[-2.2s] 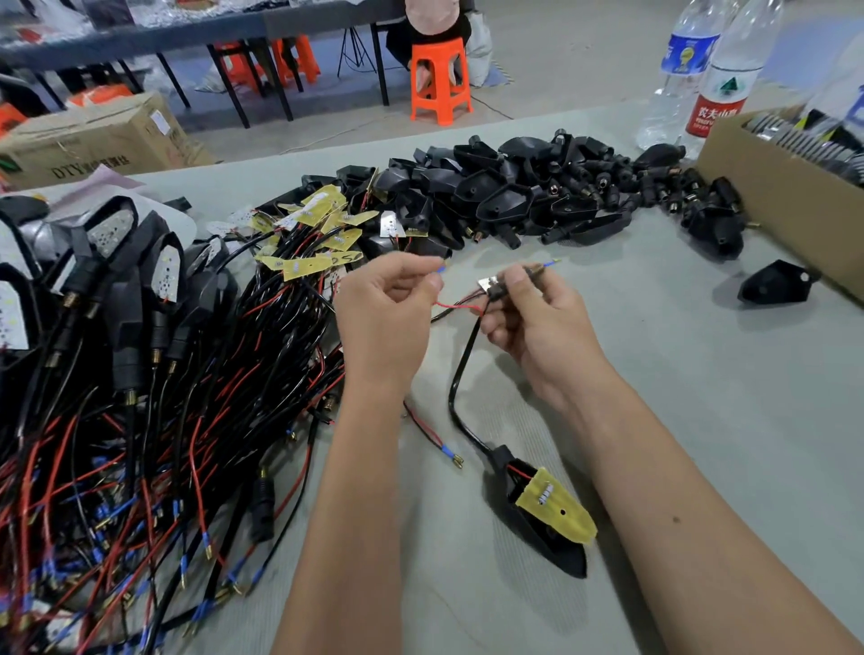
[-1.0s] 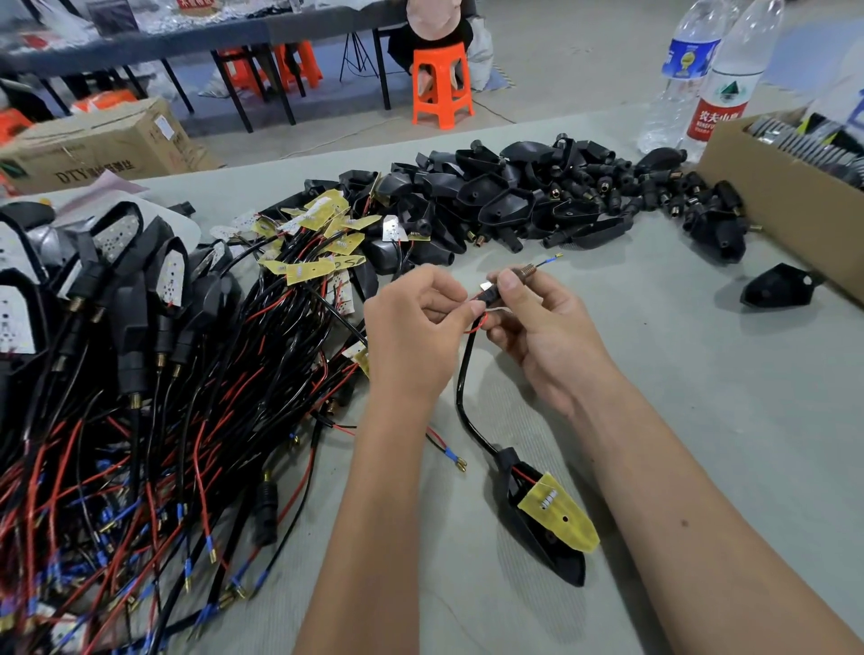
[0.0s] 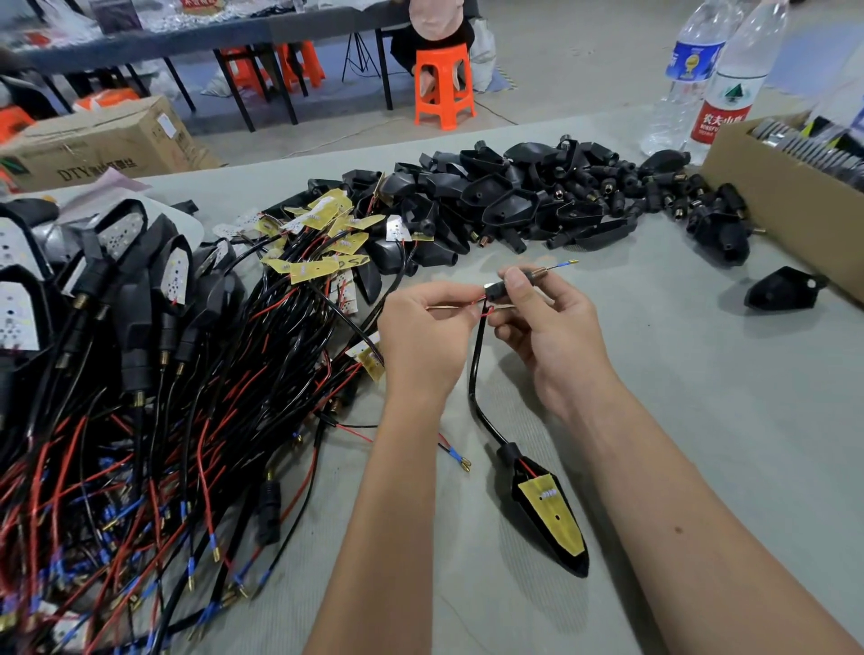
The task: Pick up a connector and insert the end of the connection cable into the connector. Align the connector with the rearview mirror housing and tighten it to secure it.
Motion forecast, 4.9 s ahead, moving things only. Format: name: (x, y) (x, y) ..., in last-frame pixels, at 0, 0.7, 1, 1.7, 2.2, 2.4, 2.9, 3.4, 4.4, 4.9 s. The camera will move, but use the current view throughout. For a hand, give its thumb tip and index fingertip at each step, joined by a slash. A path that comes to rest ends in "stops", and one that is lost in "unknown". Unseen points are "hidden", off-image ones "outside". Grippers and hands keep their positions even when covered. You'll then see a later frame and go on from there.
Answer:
black mirror housing with LED board and cable: (547, 515) (540, 510) (543, 510) (538, 509) (540, 508) (529, 512) (515, 503) (446, 513) (459, 493) (460, 488)
black cylindrical connector: (501, 288) (515, 282) (511, 281) (521, 277) (508, 289) (525, 280) (528, 286) (559, 289) (533, 291) (552, 292)
left hand: (472, 310)/(478, 292) (484, 295)/(491, 285) (492, 289)/(488, 281) (492, 296)/(498, 296) (483, 301)/(485, 294) (485, 321)/(484, 321) (480, 318)/(491, 314) (489, 328)/(506, 348) (475, 321)/(490, 343) (494, 317)/(506, 338)
right hand: (506, 275)/(501, 277) (525, 265)/(516, 270) (520, 267)/(518, 271) (530, 262)/(521, 270) (516, 272)/(508, 285) (532, 265)/(523, 272) (558, 253)/(515, 279) (595, 250)/(568, 256) (563, 262)/(559, 266) (591, 254)/(584, 268)

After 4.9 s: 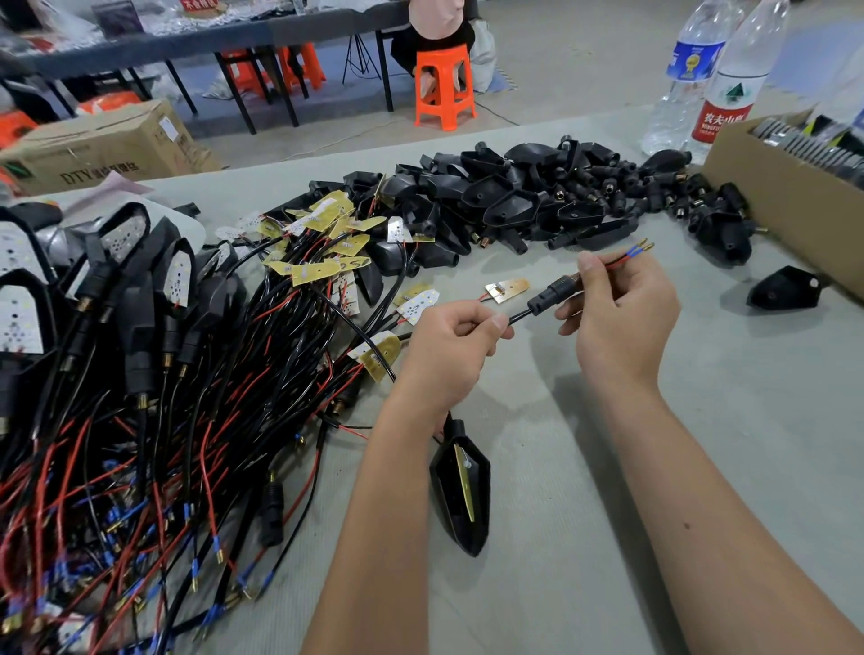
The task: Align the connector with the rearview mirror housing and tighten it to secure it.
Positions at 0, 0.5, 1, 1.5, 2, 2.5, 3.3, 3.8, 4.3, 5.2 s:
black mirror housing with LED board and cable: (462, 489) (468, 473) (467, 473) (485, 471) (485, 437) (434, 410) (431, 414) (437, 422) (439, 431) (448, 372)
black cylindrical connector: (553, 293) (531, 279) (513, 289) (531, 313) (532, 301) (524, 293) (508, 294) (507, 305) (505, 323) (505, 305)
left hand: (495, 318)/(507, 339) (472, 304)/(488, 318) (478, 306)/(486, 319) (510, 324)/(516, 333) (494, 349)/(485, 340) (476, 331)/(484, 344) (478, 319)/(481, 323) (486, 316)/(484, 328) (492, 332)/(496, 356) (468, 331)/(470, 340)
right hand: (592, 254)/(585, 269) (564, 245)/(543, 263) (537, 266)/(522, 277) (604, 261)/(579, 277) (594, 255)/(585, 270) (615, 263)/(612, 264) (545, 265)/(544, 265) (543, 269)/(540, 269) (544, 275)/(535, 282) (522, 283)/(509, 292)

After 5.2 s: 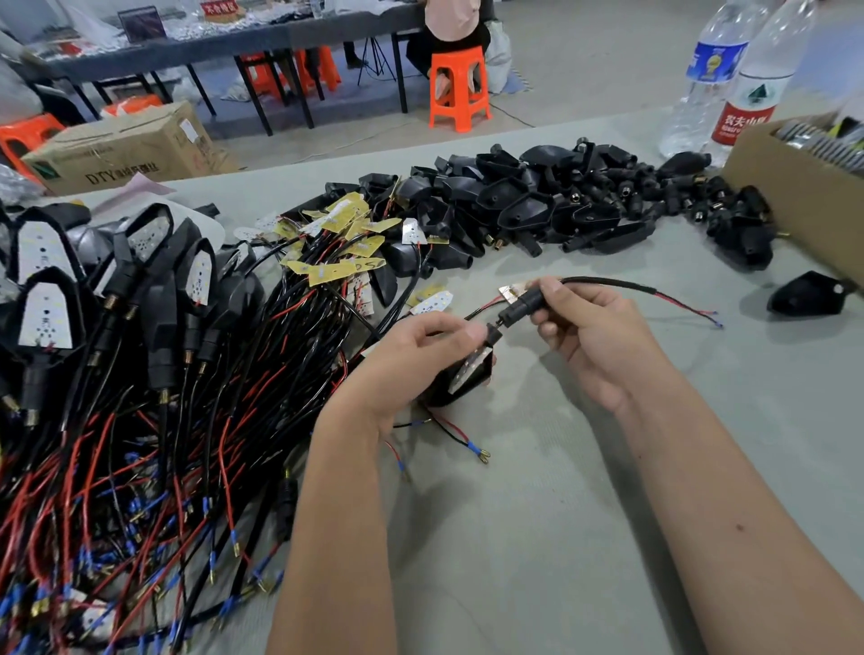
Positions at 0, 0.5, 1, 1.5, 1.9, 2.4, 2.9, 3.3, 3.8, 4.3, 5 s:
black mirror housing with LED board and cable: (463, 373) (458, 340) (457, 338) (459, 335) (465, 325) (476, 315) (465, 320) (457, 322) (437, 311) (432, 313) (412, 304)
black cylindrical connector: (521, 307) (521, 307) (518, 305) (502, 315) (517, 307) (532, 300) (518, 298) (512, 304) (489, 309) (488, 317) (465, 318)
left hand: (485, 332)/(485, 341) (475, 360)/(489, 323) (472, 357)/(485, 329) (482, 345)/(488, 327) (472, 329)/(460, 310) (467, 323)/(461, 307) (463, 331)/(452, 320) (447, 331)/(445, 319) (422, 307)/(427, 294) (416, 306)/(415, 292) (394, 293)/(385, 286)
right hand: (539, 285)/(526, 294) (541, 287)/(525, 288) (537, 292)/(523, 285) (517, 303)/(505, 299) (542, 285)/(523, 289) (554, 278)/(547, 290) (574, 262)/(547, 281) (575, 267)/(559, 287) (491, 327)/(494, 295) (494, 327)/(492, 308) (488, 325)/(480, 319)

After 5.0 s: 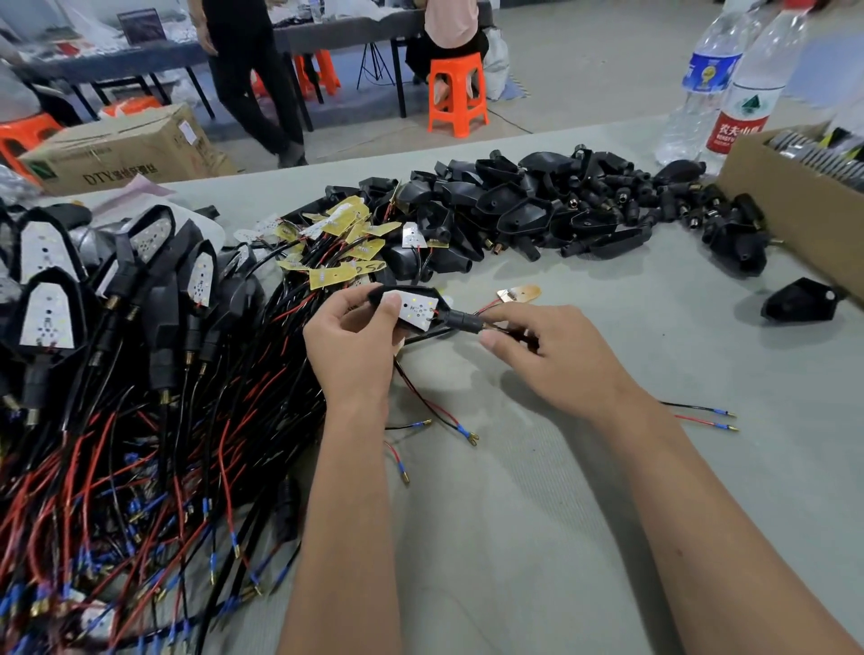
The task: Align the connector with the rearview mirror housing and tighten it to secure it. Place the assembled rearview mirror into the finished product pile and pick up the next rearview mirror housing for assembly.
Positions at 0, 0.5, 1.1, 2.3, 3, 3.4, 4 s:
black mirror housing with LED board and cable: (410, 308) (451, 195) outside outside hidden hidden hidden
black cylindrical connector: (463, 321) (458, 242) outside outside hidden hidden hidden
black cable with LED board and red lead: hidden hidden hidden (410, 281) (556, 260) (571, 271) (587, 304)
black mirror housing shell: hidden hidden hidden hidden hidden (444, 258) (420, 284)
left hand: (392, 297)/(384, 290) (448, 287)/(458, 301) outside (292, 318)/(283, 294) (470, 289)/(467, 260) (479, 283)/(462, 276) (409, 295)/(428, 296)
right hand: (486, 329)/(478, 323) (454, 252)/(445, 264) outside/(34, 197) (433, 295)/(416, 303) (542, 285)/(529, 271) (548, 283)/(534, 286) (571, 275)/(553, 294)

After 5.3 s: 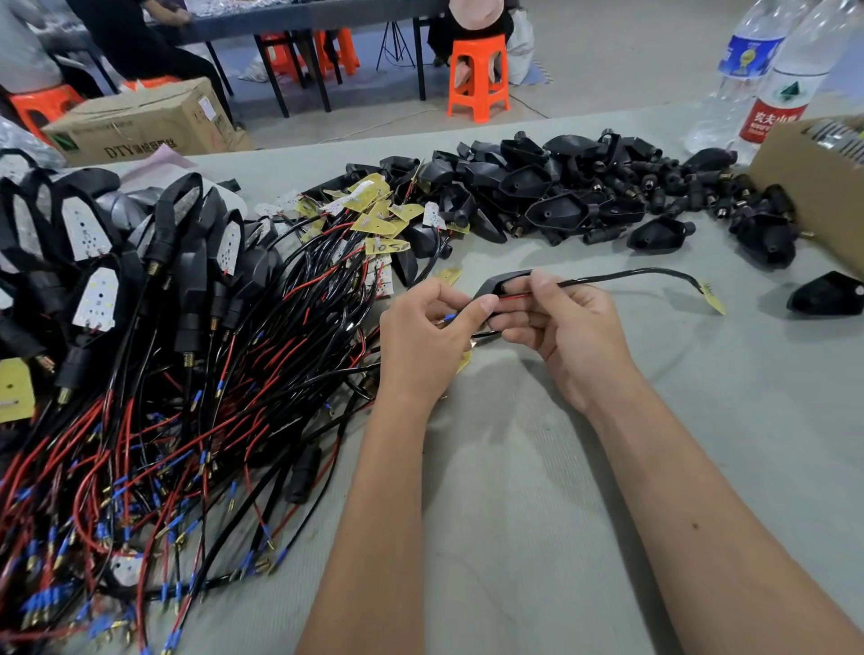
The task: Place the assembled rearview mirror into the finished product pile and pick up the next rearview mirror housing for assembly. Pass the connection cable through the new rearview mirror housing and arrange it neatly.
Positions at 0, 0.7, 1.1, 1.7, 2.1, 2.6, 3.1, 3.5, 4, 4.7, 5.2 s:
black cable with LED board and red lead: (594, 278) (591, 272) (569, 268) (554, 270) (478, 265) (439, 280) (459, 292) (436, 302) (365, 315) (369, 320) (437, 301)
black mirror housing shell: (497, 290) (503, 305) (528, 297) (540, 276) (583, 284) (576, 278) (549, 285) (523, 301) (514, 319) (521, 305) (557, 291)
left hand: (488, 297)/(472, 315) (461, 299)/(464, 300) (428, 276)/(430, 287) (428, 280)/(433, 286) (353, 264)/(358, 269) (264, 285)/(271, 288) (403, 278)/(385, 241) (386, 288)/(375, 246) (507, 335)/(496, 324) (507, 326)/(500, 305) (381, 262)/(405, 288)
right hand: (531, 274)/(505, 291) (526, 269)/(526, 261) (489, 310)/(509, 290) (562, 259)/(541, 255) (608, 265)/(578, 266) (597, 251)/(587, 251) (554, 262)/(562, 264) (525, 287)/(525, 295) (521, 298)/(526, 301) (534, 279)/(548, 294) (561, 280)/(570, 283)

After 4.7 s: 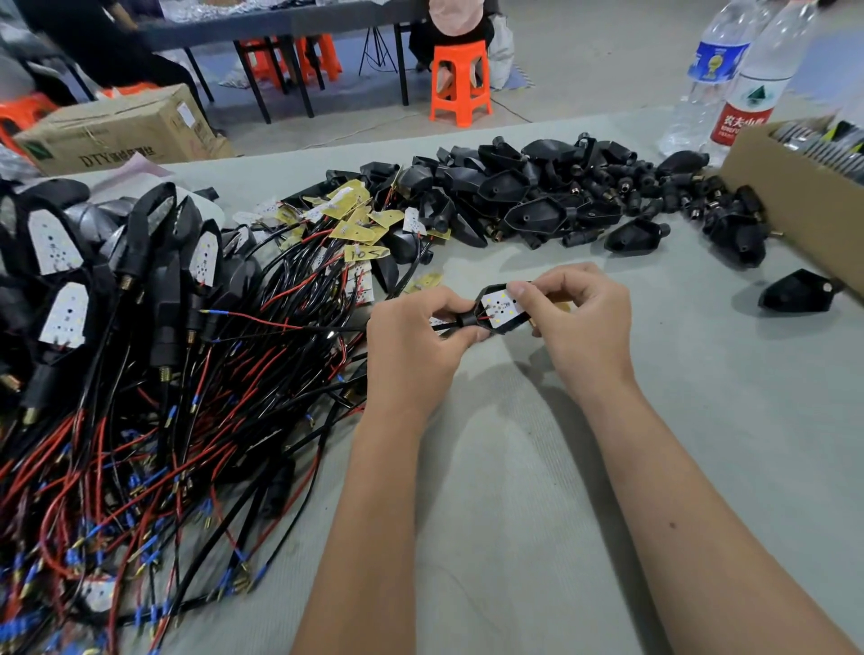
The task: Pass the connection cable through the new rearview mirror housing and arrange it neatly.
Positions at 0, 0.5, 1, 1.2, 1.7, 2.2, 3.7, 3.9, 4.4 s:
black cable with LED board and red lead: (348, 328) (416, 307) (405, 280) (412, 284) (409, 294) (390, 291) (402, 392) (413, 394) (437, 402)
black mirror housing shell: (499, 309) (535, 294) (555, 282) (558, 283) (552, 285) (543, 296) (515, 414) (549, 433) (569, 457)
left hand: (486, 330)/(478, 310) (358, 269)/(383, 296) (376, 285)/(396, 298) (386, 279)/(397, 277) (400, 289)/(410, 292) (299, 277)/(326, 270) (369, 259)/(370, 254) (392, 265)/(382, 282) (420, 288)/(425, 293)
right hand: (512, 283)/(526, 298) (539, 283)/(548, 286) (567, 269)/(570, 279) (566, 271)/(574, 282) (561, 270)/(571, 279) (550, 283)/(557, 287) (513, 419)/(537, 385) (518, 405)/(551, 382) (586, 260)/(563, 225)

